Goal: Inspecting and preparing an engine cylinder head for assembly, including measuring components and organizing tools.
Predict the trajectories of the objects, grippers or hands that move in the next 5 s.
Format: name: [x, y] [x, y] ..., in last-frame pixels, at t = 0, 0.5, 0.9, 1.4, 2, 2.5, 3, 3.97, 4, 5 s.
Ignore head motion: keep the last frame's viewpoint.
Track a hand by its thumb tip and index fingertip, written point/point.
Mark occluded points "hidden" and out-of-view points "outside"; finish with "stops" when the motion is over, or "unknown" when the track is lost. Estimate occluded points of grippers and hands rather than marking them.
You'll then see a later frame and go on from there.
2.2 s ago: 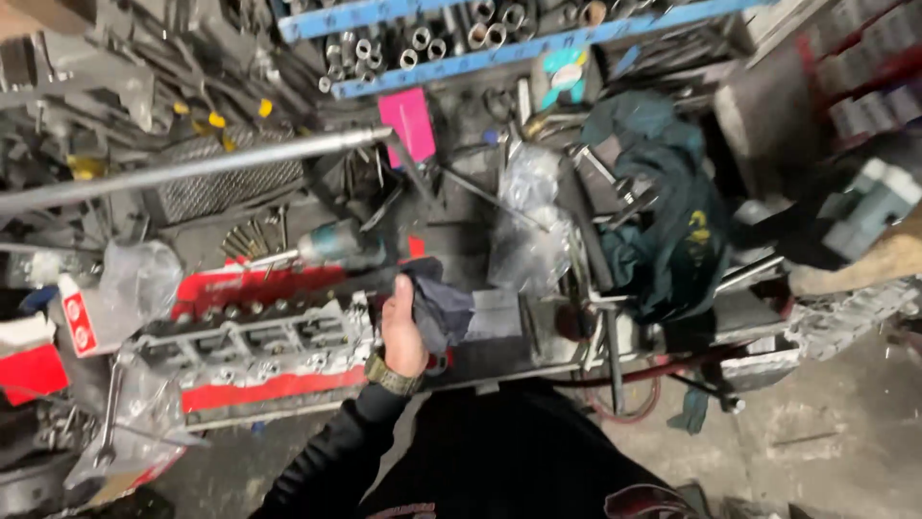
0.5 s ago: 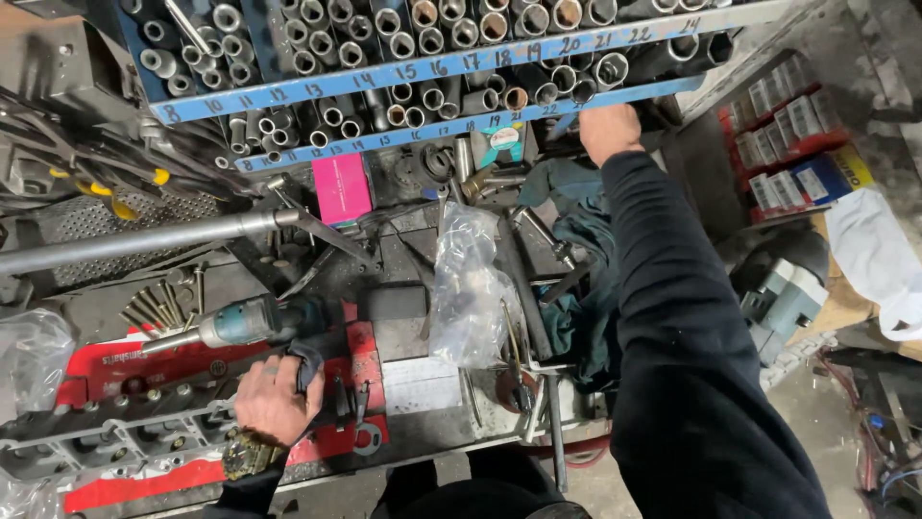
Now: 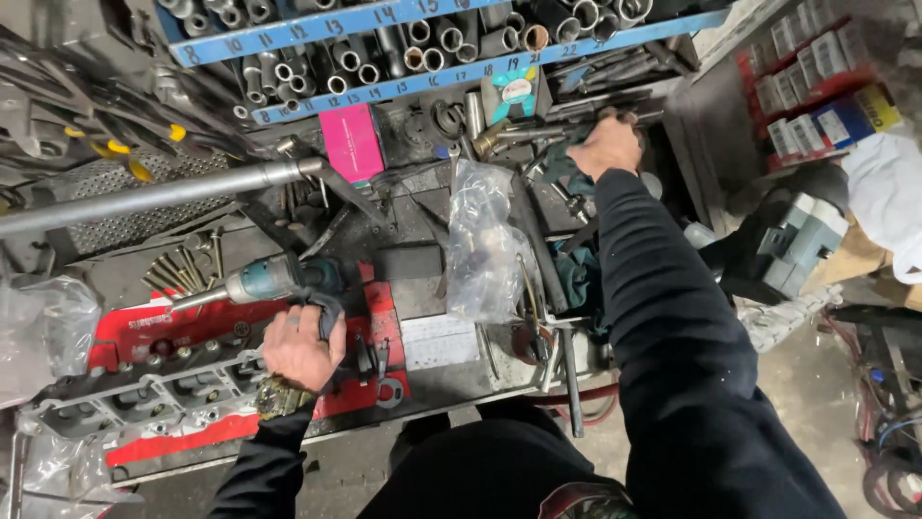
dark green cloth: [579, 231] [669, 256] [589, 298] [581, 312] stops
right hand: [578, 153]/[602, 135] [748, 175]/[740, 122] [573, 333]/[594, 292] [589, 246]/[594, 238] [575, 138]/[576, 142] [542, 108]/[547, 86] [523, 144]/[522, 131] [572, 64]/[581, 62] [575, 72]/[585, 69] [567, 88]/[570, 81]

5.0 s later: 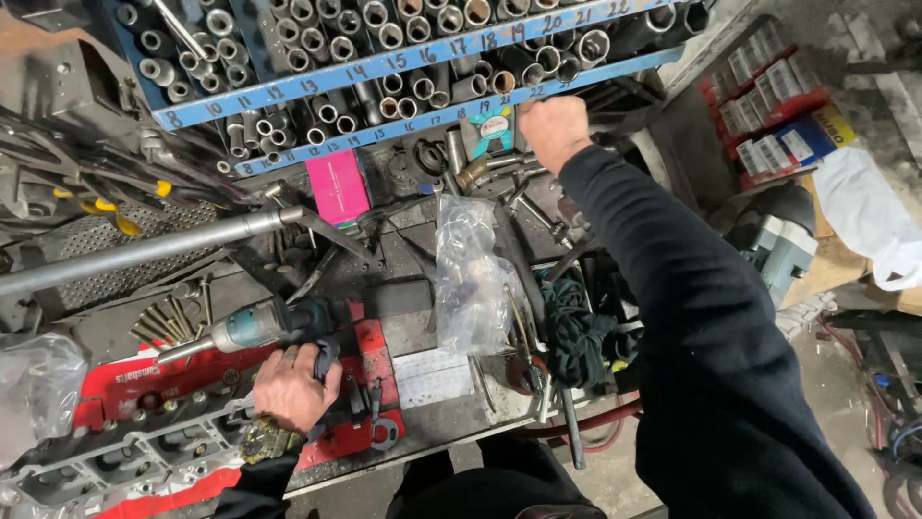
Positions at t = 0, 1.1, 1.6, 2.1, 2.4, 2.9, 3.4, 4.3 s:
right hand: [542, 121]/[544, 115] [540, 161]/[543, 168] [552, 142]/[555, 144] [537, 122]/[545, 126] [529, 126]/[538, 128] [545, 117]/[549, 125] [531, 166]/[532, 171] [540, 132]/[544, 137]

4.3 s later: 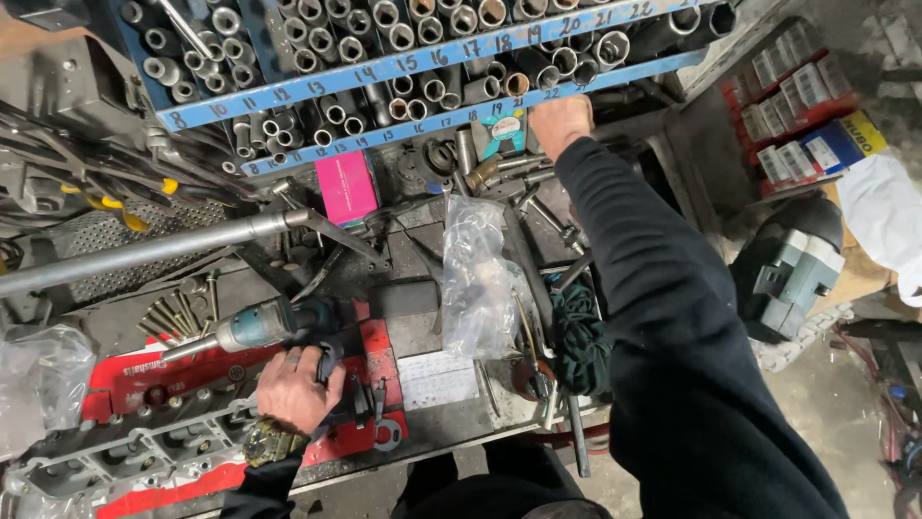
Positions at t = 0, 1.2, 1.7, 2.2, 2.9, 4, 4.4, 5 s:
right hand: [553, 122]/[558, 127] [542, 113]/[545, 96] [568, 119]/[572, 121] [520, 160]/[521, 155] [552, 118]/[556, 122] [570, 131]/[572, 133] [567, 121]/[569, 125] [547, 163]/[554, 162]

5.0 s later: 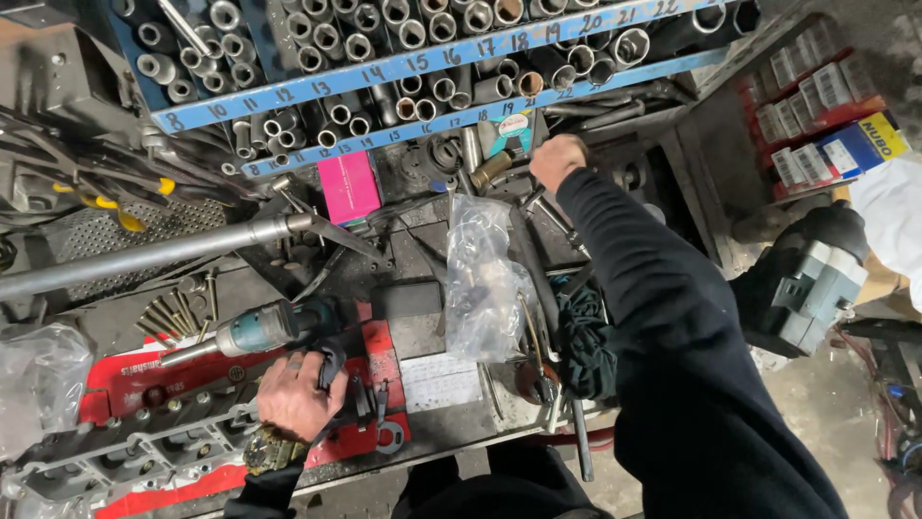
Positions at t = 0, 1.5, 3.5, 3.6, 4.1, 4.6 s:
dark gray rag: [330, 365] [331, 369] [321, 373] [321, 365] [350, 358] [537, 329]
left hand: [336, 367]/[321, 359] [338, 369]/[319, 365] [330, 369]/[316, 363] [328, 365]/[312, 359] [355, 369]/[367, 332] [557, 340]/[556, 315]
right hand: [552, 163]/[560, 161] [545, 144]/[552, 146] unknown

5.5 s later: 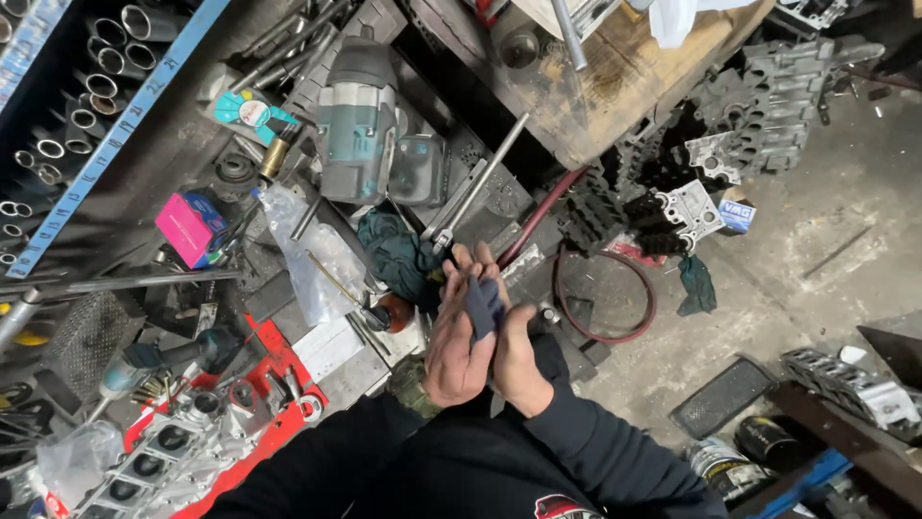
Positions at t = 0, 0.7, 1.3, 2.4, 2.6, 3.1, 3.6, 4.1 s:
dark gray rag: [484, 306] [400, 290] [284, 425] [256, 420] [266, 413] [273, 432] [253, 381] [311, 382]
dark green cloth: [399, 252] [399, 252] [399, 252] [399, 252] [399, 252] [399, 252] [399, 252] [396, 226]
long chrome socket extension: [483, 179] [483, 179] [471, 153] [400, 168] [329, 159] [287, 46] hidden hidden
left hand: [501, 325]/[488, 279] [416, 291]/[391, 261] [269, 401]/[295, 410] [245, 403]/[261, 405] [256, 402]/[271, 392] [257, 423]/[273, 410] [253, 357]/[270, 338] [284, 361]/[291, 354]
right hand: [541, 298]/[484, 245] [425, 334]/[417, 274] [422, 211]/[417, 207] [312, 201]/[321, 199] [230, 192]/[236, 192] [257, 109]/[239, 46] [210, 375]/[202, 336] [400, 237]/[412, 213]

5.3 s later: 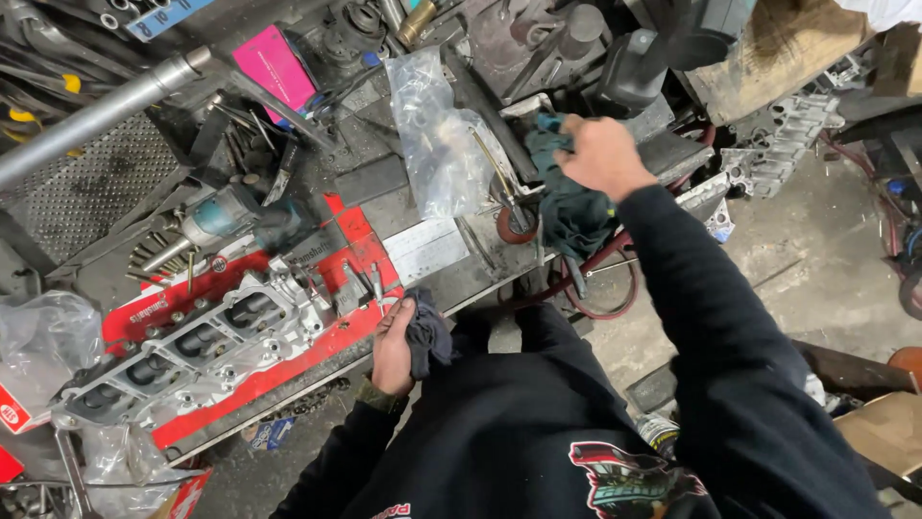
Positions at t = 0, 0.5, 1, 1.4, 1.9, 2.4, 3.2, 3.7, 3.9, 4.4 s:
dark gray rag: [426, 333] [478, 310] [626, 271] [619, 276] [697, 244] [717, 248] [561, 324] [427, 256] [430, 159] [507, 172]
dark green cloth: [571, 195] [678, 189] [846, 180] [733, 259] [756, 210] [801, 80] [767, 57] stops
hammer with black handle: [488, 112] [488, 112] [488, 112] [488, 112] [488, 112] [488, 112] [488, 112] [463, 119] [443, 180] [423, 91]
clear plastic bag: [436, 137] [436, 137] [436, 137] [436, 137] [436, 137] [436, 137] [436, 137] [436, 137] [379, 155] [377, 165]
left hand: [409, 300]/[420, 299] [471, 265]/[490, 277] [655, 251]/[661, 227] [680, 254]/[692, 242] [737, 212]/[708, 201] [751, 238]/[731, 160] [565, 319]/[546, 288] [385, 253]/[386, 242] [404, 139]/[400, 132] [484, 144]/[479, 137]

